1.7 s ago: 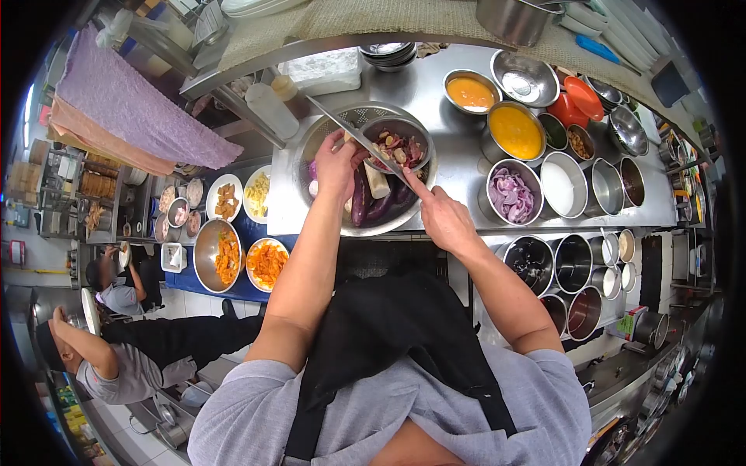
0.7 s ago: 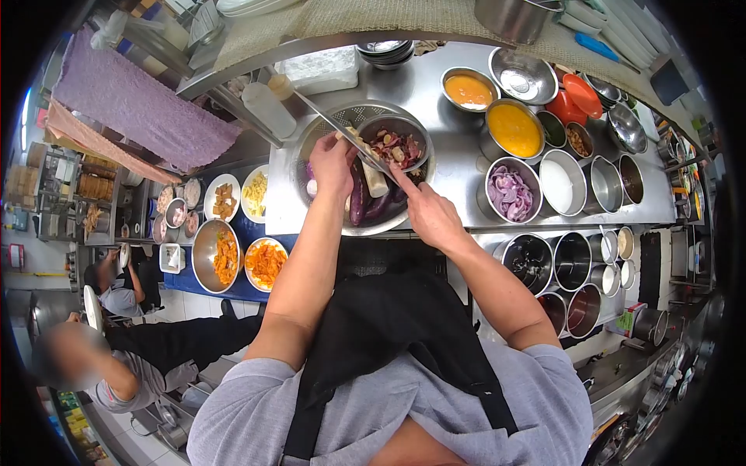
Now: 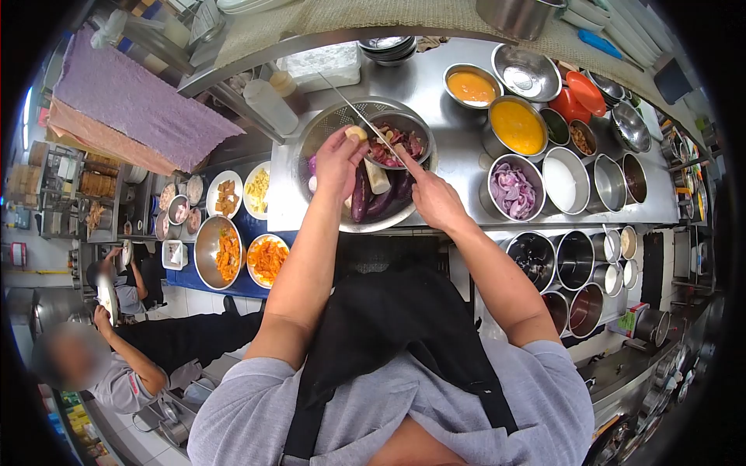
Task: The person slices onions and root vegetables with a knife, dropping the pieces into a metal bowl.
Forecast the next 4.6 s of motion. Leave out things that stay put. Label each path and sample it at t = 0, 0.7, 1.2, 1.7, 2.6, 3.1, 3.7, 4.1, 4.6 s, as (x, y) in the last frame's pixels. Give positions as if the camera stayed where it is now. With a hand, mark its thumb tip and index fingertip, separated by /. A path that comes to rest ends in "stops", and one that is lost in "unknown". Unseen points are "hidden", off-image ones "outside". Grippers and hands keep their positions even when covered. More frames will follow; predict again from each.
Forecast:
long knife with yellow handle: (371, 125) (362, 138) (373, 126) (354, 137) (359, 131) (377, 125) (357, 134) (371, 127) (358, 132)
left hand: (353, 135)/(352, 126) (349, 127)/(351, 125) (366, 141)/(367, 133) (349, 131)/(343, 129) (352, 130)/(350, 124) (366, 136)/(368, 127) (352, 129)/(347, 127) (360, 136)/(358, 127) (352, 128)/(354, 125)
right hand: (418, 188)/(405, 150) (431, 202)/(408, 165) (413, 177)/(398, 141) (420, 202)/(399, 163) (426, 199)/(406, 159) (417, 183)/(406, 146) (424, 202)/(404, 163) (422, 191)/(406, 152) (425, 198)/(405, 160)

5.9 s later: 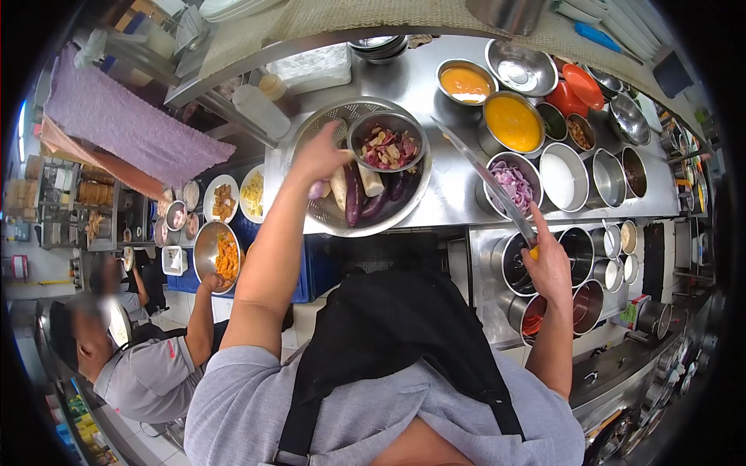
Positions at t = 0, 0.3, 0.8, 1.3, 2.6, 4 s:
long knife with yellow handle: (490, 183) (493, 192) (496, 203) (474, 192) (378, 147) (385, 123)
knobby ginger piece: hidden hidden hidden hidden (362, 132) (375, 145)
left hand: (346, 159)/(337, 127) (351, 139)/(352, 124) (410, 183)/(415, 156) (411, 178)/(406, 167) (356, 133)/(359, 131) (368, 146)/(373, 138)
right hand: (528, 256)/(537, 203) (519, 266)/(533, 219) (512, 277)/(530, 235) (498, 268)/(513, 224) (432, 216)/(422, 186) (423, 182)/(418, 155)

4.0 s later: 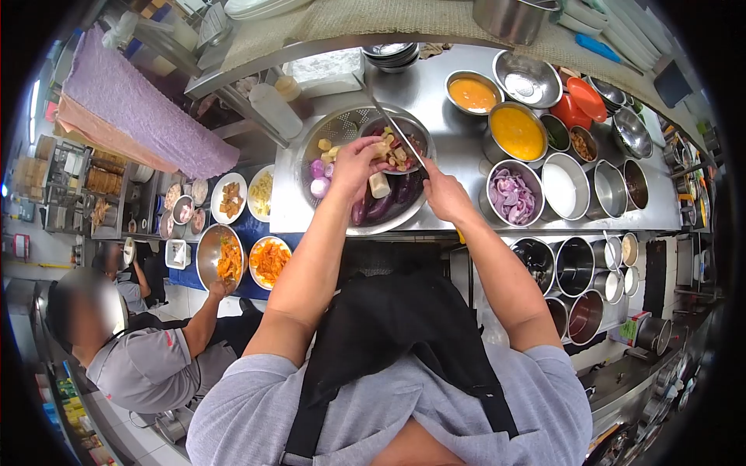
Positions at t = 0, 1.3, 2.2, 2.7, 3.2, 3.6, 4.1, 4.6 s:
long knife with yellow handle: (394, 126) (373, 129) (377, 133) (375, 136) (385, 142) (370, 138) (364, 143) (373, 137)
knobby ginger piece: (384, 146) (374, 138) (367, 135) (358, 132) (367, 140) (355, 137) (347, 135) (364, 138)
left hand: (377, 146)/(382, 140) (370, 131)/(371, 130) (366, 136)/(364, 129) (359, 135)/(351, 124) (365, 140)/(361, 131) (348, 136)/(349, 126) (346, 134)/(343, 127) (359, 137)/(358, 128)
right hand: (428, 183)/(424, 157) (426, 188)/(412, 156) (428, 196)/(415, 162) (439, 201)/(424, 166) (432, 196)/(418, 162) (429, 200)/(413, 165) (434, 210)/(414, 172) (424, 193)/(409, 157)

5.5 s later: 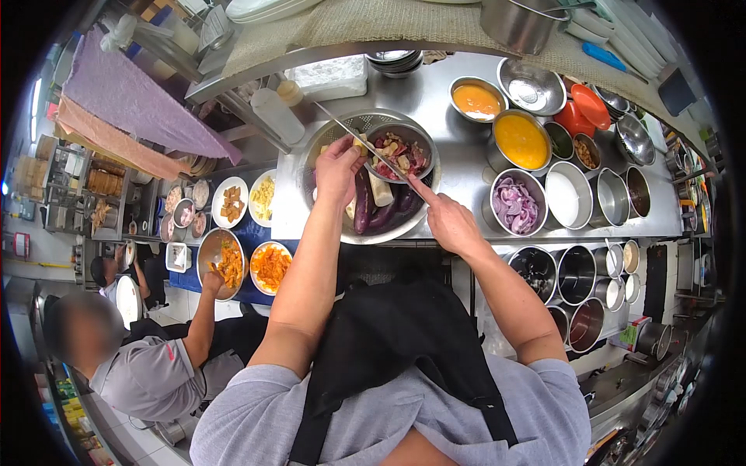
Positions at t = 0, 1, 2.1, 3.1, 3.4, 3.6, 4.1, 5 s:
long knife with yellow handle: (368, 146) (362, 144) (368, 149) (374, 150) (395, 150) (384, 147) (367, 151) (372, 146)
knobby ginger piece: (360, 143) (353, 133) (356, 137) (372, 155) (360, 157) (354, 153) (361, 150) (378, 162)
left hand: (357, 145)/(359, 135) (349, 138)/(344, 129) (346, 140)/(355, 133) (366, 150)/(370, 144) (362, 157)/(360, 143) (360, 155)/(355, 141) (357, 148)/(354, 138) (372, 160)/(375, 152)

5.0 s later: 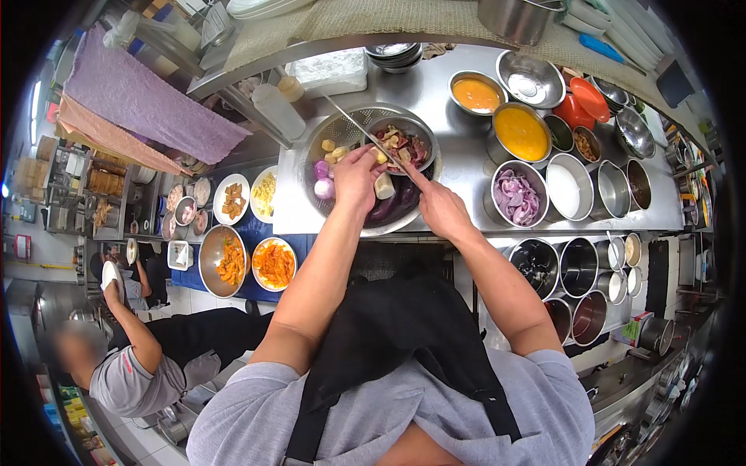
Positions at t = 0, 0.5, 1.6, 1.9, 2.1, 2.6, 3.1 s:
knobby ginger piece: (379, 154) (359, 142) (359, 134) (367, 139) (357, 139) (370, 147) (368, 145)
left hand: (373, 151)/(376, 143) (354, 140)/(354, 136) (359, 134)/(356, 131) (364, 141)/(364, 132) (356, 137)/(359, 128) (368, 144)/(372, 138) (368, 149)/(371, 141)
right hand: (427, 200)/(409, 162) (436, 210)/(414, 174) (433, 203)/(414, 165) (433, 197)/(415, 160) (437, 207)/(416, 170) stops

